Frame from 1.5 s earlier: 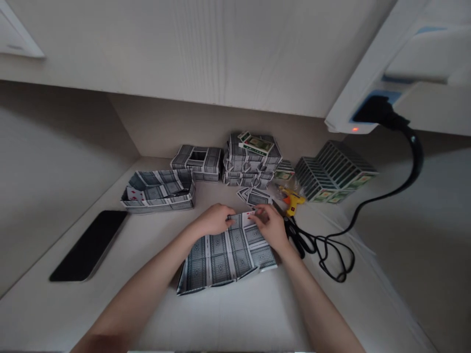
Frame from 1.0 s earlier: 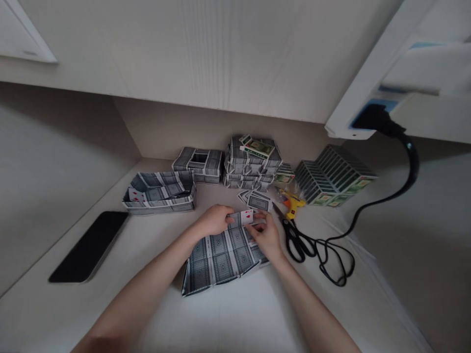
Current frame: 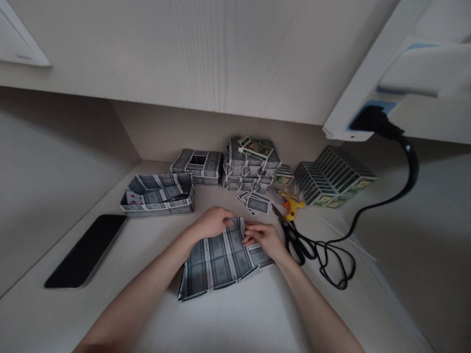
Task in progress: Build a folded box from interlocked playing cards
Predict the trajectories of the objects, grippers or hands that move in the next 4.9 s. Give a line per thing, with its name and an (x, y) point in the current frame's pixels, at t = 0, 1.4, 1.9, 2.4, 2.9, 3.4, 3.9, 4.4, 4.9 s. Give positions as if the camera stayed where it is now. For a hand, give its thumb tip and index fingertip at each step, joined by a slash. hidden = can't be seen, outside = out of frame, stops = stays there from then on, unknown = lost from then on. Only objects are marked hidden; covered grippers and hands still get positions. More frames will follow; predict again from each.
partly built playing-card box: (219, 262) (222, 268) (221, 268) (222, 268) (222, 268) (218, 269) (211, 282) (223, 242) (224, 242)
left hand: (232, 224)/(234, 228) (243, 227)/(235, 234) (236, 231)/(234, 231) (235, 233)/(232, 233) (233, 233)/(232, 232) (236, 227)/(225, 234) (223, 232)/(228, 218) (227, 262)/(246, 251) (222, 258)/(245, 251)
right hand: (246, 232)/(243, 231) (240, 234)/(245, 234) (240, 235)/(246, 235) (243, 227)/(246, 228) (243, 224)/(245, 227) (244, 230)/(245, 217) (241, 235)/(242, 226) (253, 223)/(253, 226) (255, 222)/(254, 228)

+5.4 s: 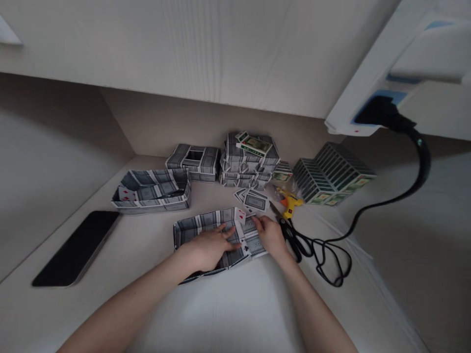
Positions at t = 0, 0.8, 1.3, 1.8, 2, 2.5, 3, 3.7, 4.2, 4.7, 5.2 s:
partly built playing-card box: (221, 240) (203, 272) (205, 272) (204, 273) (204, 273) (204, 274) (204, 274) (205, 273) (207, 277) (208, 281) (208, 282)
left hand: (215, 256)/(242, 248) (223, 230)/(231, 214) (226, 216)/(226, 221) (226, 213)/(224, 217) (227, 214)/(223, 218) (225, 214)/(221, 217) (225, 213)/(220, 218) (227, 216)/(229, 222) (226, 221)/(233, 223) (228, 226)/(233, 229) (230, 229)/(234, 231)
right hand: (255, 219)/(254, 226) (243, 230)/(238, 219) (246, 232)/(240, 217) (248, 231)/(242, 216) (248, 232)/(241, 217) (248, 233)/(241, 219) (247, 233)/(240, 219) (248, 230)/(239, 218) (246, 229)/(237, 222) (242, 234)/(238, 226) (240, 234)/(237, 227)

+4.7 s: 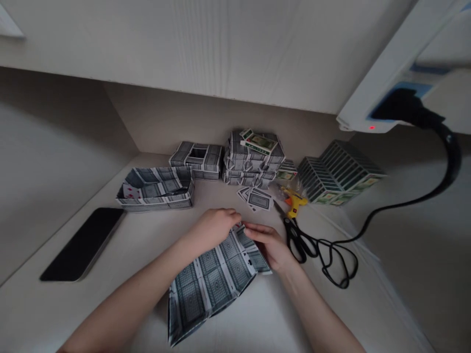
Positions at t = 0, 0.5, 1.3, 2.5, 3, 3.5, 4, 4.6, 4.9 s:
partly built playing-card box: (212, 279) (212, 281) (213, 280) (203, 260) (231, 256) (232, 254) (235, 256) (238, 257) (246, 252)
left hand: (232, 225)/(237, 228) (234, 227)/(238, 230) (230, 221)/(230, 225) (199, 218)/(212, 201) (223, 214)/(229, 207) (222, 210)/(231, 211) (225, 218)/(231, 216) (227, 212)/(232, 213) (230, 204)/(237, 199)
right hand: (246, 233)/(242, 225) (245, 233)/(241, 226) (242, 232)/(240, 226) (252, 226)/(254, 208) (250, 237)/(244, 215) (250, 234)/(243, 217) (252, 232)/(247, 217) (253, 227)/(250, 213) (263, 237)/(258, 206)

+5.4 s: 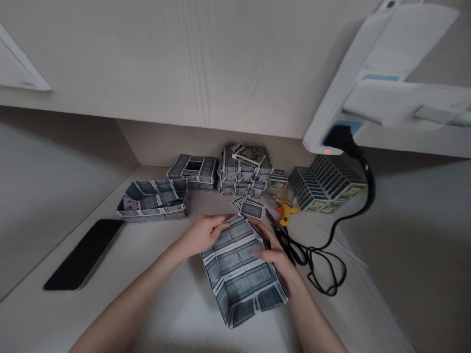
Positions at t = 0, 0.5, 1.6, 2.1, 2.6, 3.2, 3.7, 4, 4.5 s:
partly built playing-card box: (242, 271) (230, 270) (224, 277) (220, 278) (222, 278) (216, 281) (209, 281) (207, 283) (207, 287)
red hearts playing card: hidden hidden (254, 206) (239, 218) (242, 218) (238, 224) (235, 228) stops
left hand: (228, 225)/(232, 226) (216, 226)/(221, 229) (215, 233)/(221, 226) (209, 232)/(216, 228) (210, 231)/(212, 230) (213, 231)/(213, 228) (211, 228)/(212, 225) (210, 232)/(213, 227) (207, 234)/(215, 229)
right hand: (257, 254)/(248, 220) (254, 223)/(246, 220) (259, 212)/(257, 209) (247, 219)/(250, 220) (251, 216)/(250, 217) (245, 219)/(244, 224) (242, 223)/(240, 225) (241, 226)/(238, 226) (240, 226)/(236, 227)

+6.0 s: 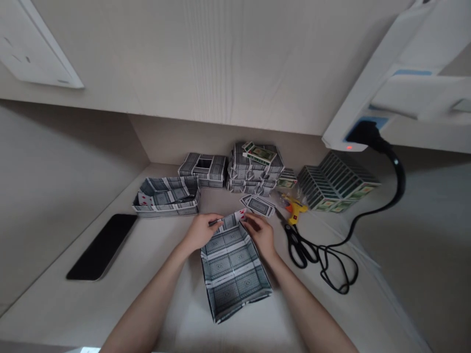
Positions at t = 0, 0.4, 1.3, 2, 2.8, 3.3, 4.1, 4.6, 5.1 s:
partly built playing-card box: (233, 269) (233, 279) (242, 269) (246, 270) (245, 268) (244, 267) (245, 265) (246, 265) (248, 268)
left hand: (224, 222)/(227, 220) (228, 225)/(232, 222) (226, 223)/(229, 222) (234, 224)/(232, 222) (236, 218)/(236, 220) (234, 216)/(236, 216) (237, 210)/(240, 215) (230, 209)/(235, 213) (234, 221)/(238, 223)
right hand: (245, 223)/(244, 216) (239, 226)/(233, 225) (242, 230)/(239, 214) (247, 227)/(242, 215) (248, 227)/(241, 219) (250, 226)/(246, 220) stops

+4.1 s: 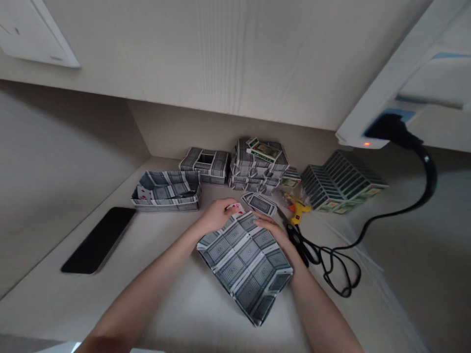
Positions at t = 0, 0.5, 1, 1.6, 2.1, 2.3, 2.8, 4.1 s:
partly built playing-card box: (245, 265) (246, 264) (248, 267) (248, 267) (249, 271) (248, 272) (249, 269) (247, 274)
left hand: (239, 208)/(241, 213) (232, 207)/(236, 210) (235, 218)/(239, 221) (237, 216)/(238, 220) (233, 221)/(235, 223) (234, 221)/(232, 225) (237, 218)/(240, 215) (236, 221)/(240, 223)
right hand: (256, 222)/(249, 212) (256, 221)/(249, 213) (253, 223)/(247, 215) (253, 219)/(245, 217) (250, 223)/(242, 219) stops

